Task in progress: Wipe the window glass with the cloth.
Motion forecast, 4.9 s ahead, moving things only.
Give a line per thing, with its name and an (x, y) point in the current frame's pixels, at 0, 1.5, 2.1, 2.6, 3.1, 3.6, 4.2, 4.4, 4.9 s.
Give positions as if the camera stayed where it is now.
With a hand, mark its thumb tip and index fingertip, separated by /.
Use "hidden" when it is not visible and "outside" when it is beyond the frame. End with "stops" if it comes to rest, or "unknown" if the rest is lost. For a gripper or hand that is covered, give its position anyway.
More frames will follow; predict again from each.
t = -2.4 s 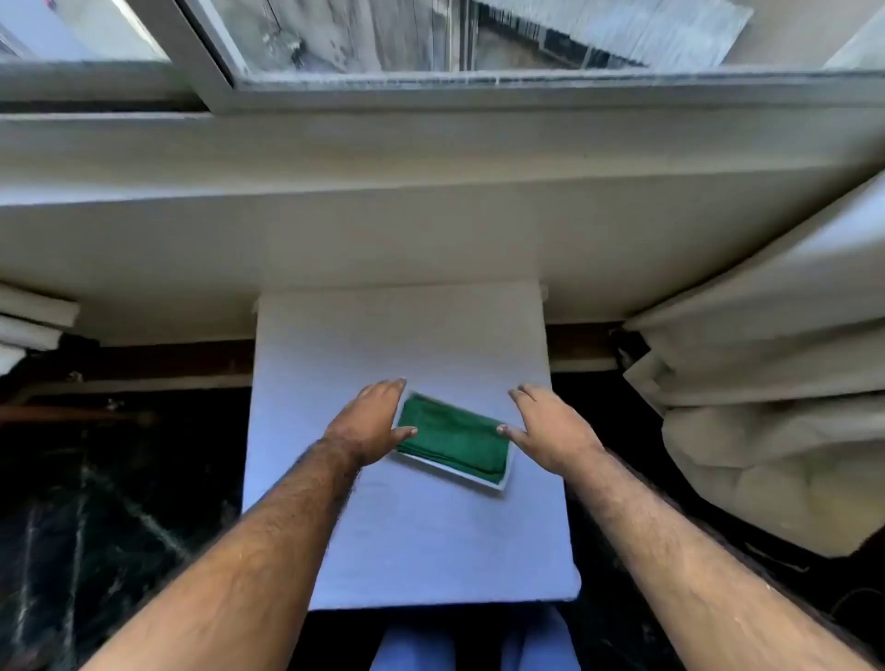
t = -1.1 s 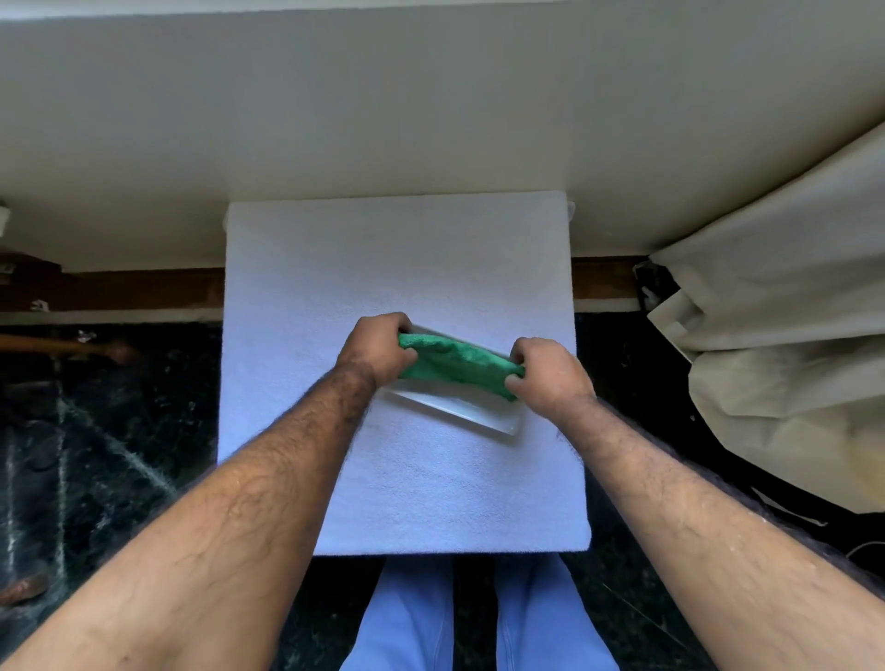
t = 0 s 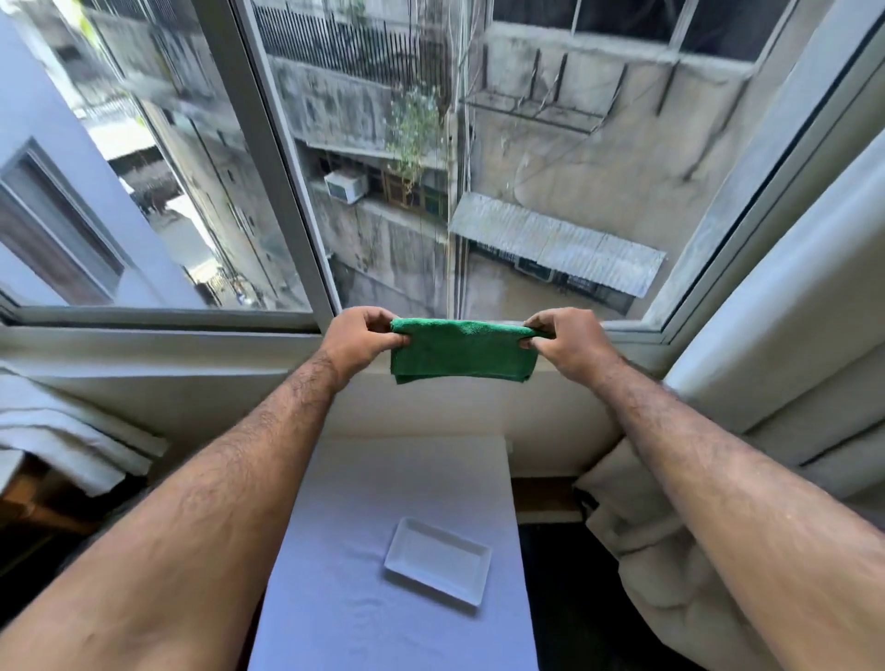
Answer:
folded green cloth: (463, 349) outside outside outside outside outside outside outside outside
left hand: (403, 347)/(398, 335) outside outside outside outside outside outside outside outside
right hand: (526, 343)/(522, 330) outside outside outside outside outside outside outside outside

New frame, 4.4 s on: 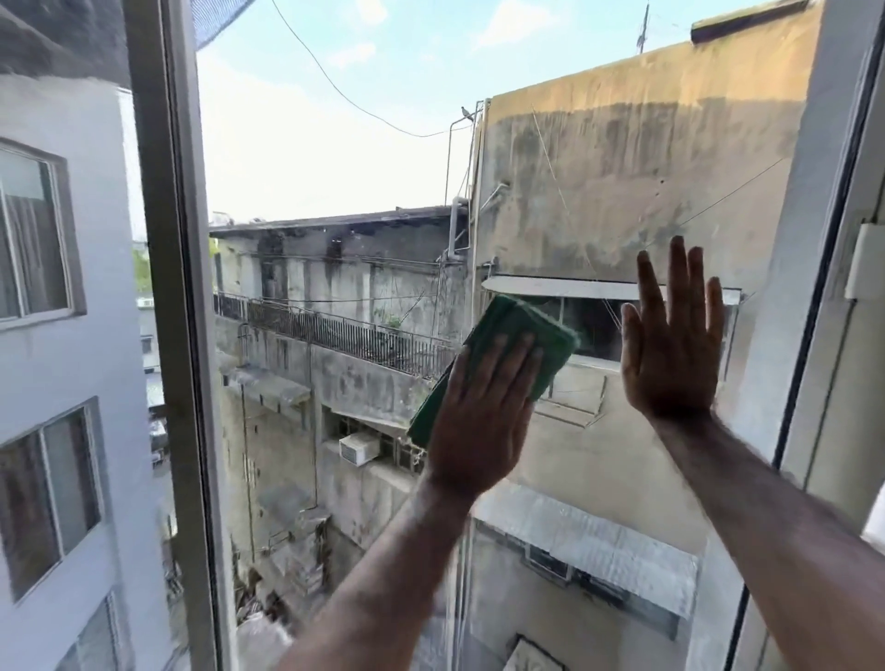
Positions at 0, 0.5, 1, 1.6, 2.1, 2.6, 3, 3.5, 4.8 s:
folded green cloth: (492, 374) (331, 236) (404, 386) (508, 279) (287, 286) (457, 372) (334, 192) (439, 377) (466, 375)
left hand: (526, 399)/(528, 346) (365, 226)/(322, 185) (434, 402)/(423, 352) (545, 296)/(543, 237) (324, 273)/(276, 237) (484, 397)/(488, 349) (361, 176)/(319, 128) (486, 393)/(462, 343) (429, 312)/(410, 291)
right hand: (638, 301)/(659, 246) (633, 302)/(658, 248) (635, 302)/(658, 247) (636, 303)/(661, 248) (634, 301)/(659, 246) (634, 302)/(660, 247) (633, 304)/(657, 249) (635, 302)/(658, 247) (475, 413)/(495, 372)

